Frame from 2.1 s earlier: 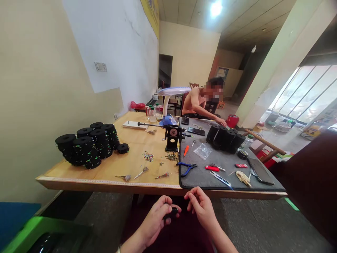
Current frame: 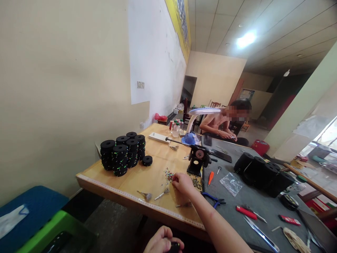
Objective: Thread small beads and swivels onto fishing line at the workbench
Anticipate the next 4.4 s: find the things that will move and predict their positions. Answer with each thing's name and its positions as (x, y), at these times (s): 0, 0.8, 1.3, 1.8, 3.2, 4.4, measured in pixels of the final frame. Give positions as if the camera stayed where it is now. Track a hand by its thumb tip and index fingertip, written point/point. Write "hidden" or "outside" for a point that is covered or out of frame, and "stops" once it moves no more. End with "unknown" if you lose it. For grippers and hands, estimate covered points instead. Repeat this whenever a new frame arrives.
black foam line spool: hidden (168, 242) (182, 244) (182, 245) (184, 245) hidden
right hand: (175, 182)/(173, 181) (182, 201)/(183, 206) (186, 234)/(185, 242) (188, 235)/(185, 242) (188, 244)/(189, 248) (184, 250)/outside

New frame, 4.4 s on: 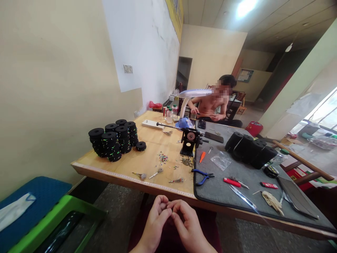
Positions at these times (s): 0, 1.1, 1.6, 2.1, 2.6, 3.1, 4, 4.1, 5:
black foam line spool: hidden hidden hidden hidden hidden hidden (204, 186) (207, 189) (197, 195)
black foam line spool: hidden hidden hidden hidden hidden hidden (212, 184) (214, 187) (232, 170)
left hand: (169, 208)/(168, 203) (144, 149)/(142, 143) (144, 145)/(145, 140) (151, 149)/(150, 144) (172, 197)/(177, 190) unknown

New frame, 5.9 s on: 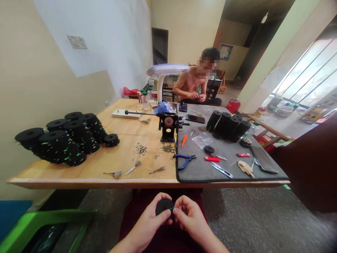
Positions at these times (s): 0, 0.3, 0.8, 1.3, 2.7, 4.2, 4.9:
black foam line spool: (164, 208) (163, 222) (163, 228) (165, 230) (166, 230) (181, 195) (181, 193)
left hand: (172, 210)/(172, 202) (172, 220)/(172, 213) (172, 230)/(171, 219) (173, 232)/(172, 226) (175, 233)/(171, 228) (179, 212)/(176, 213) (179, 210)/(177, 210)
right hand: (172, 208)/(176, 210) (172, 220)/(176, 222) (172, 226)/(176, 228) (173, 229)/(178, 231) (175, 230)/(179, 230) (183, 199)/(184, 199) (182, 199)/(183, 198)

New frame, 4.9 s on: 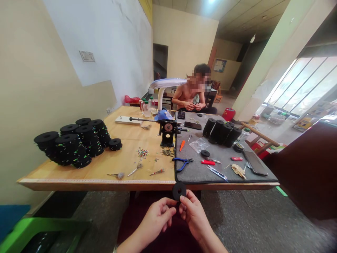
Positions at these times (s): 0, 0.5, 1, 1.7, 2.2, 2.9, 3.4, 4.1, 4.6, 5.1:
black foam line spool: (179, 191) (190, 189) hidden hidden (170, 209) (195, 204) (205, 176) stops
left hand: (177, 205)/(175, 207) (174, 218)/(165, 228) unknown
right hand: (180, 196)/(181, 196) (190, 184)/(190, 186) (191, 179)/(193, 178) (166, 206)/(163, 208) (169, 207)/(168, 203) (196, 205)/(192, 193) (207, 176)/(204, 169) (148, 234)/(143, 220) (165, 216)/(169, 223) (170, 212)/(171, 221)

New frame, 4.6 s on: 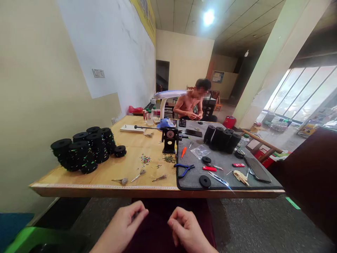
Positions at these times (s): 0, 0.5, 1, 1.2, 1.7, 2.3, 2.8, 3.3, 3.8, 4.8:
wire bundle with red beads: (161, 178) (161, 178) (161, 178) (161, 178) (161, 178) (164, 176) (164, 203) (169, 208) (169, 209) (165, 208)
left hand: (149, 210)/(142, 223) (173, 211)/(174, 214) (171, 206)/(170, 215) (173, 208)/(173, 216) (168, 207)/(167, 217) (160, 179)/(165, 173) (168, 201)/(166, 201) (174, 208)/(167, 213) (174, 208)/(167, 214) (170, 206)/(167, 209)
right hand: (167, 220)/(171, 228) (173, 216)/(174, 226) (187, 202)/(183, 195) (179, 200)/(175, 191) (168, 213)/(167, 216) (177, 198)/(179, 205) (173, 201)/(176, 208) (170, 203)/(173, 209) (169, 204)/(173, 210) (169, 209)/(173, 217)

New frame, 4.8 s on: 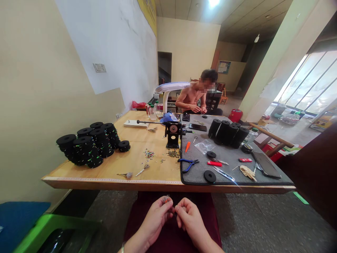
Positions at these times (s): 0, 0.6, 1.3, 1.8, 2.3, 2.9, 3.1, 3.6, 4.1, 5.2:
wire bundle with red beads: (169, 202) (168, 202) (168, 206) (164, 199) (158, 201) (161, 198) (163, 200) (166, 180) (168, 166) (168, 166)
wire bundle with white beads: (143, 170) (143, 170) (143, 170) (143, 170) (143, 170) (143, 170) (143, 170) (143, 170) hidden (171, 212)
left hand: (174, 201)/(172, 203) (176, 201)/(173, 204) (178, 206)/(175, 210) (173, 198)/(172, 201) (167, 196)/(168, 199) (173, 196)/(171, 203) (174, 197)/(173, 204) (166, 176)/(170, 172) (147, 166)/(149, 158) (176, 204)/(171, 208)
right hand: (174, 203)/(177, 211) (174, 200)/(177, 208) (176, 200)/(179, 206) (176, 212)/(179, 213) (179, 202)/(183, 207) (182, 197)/(180, 191) (174, 198)/(173, 194) (177, 194)/(181, 200) (181, 196)/(183, 202) (174, 200)/(177, 206)

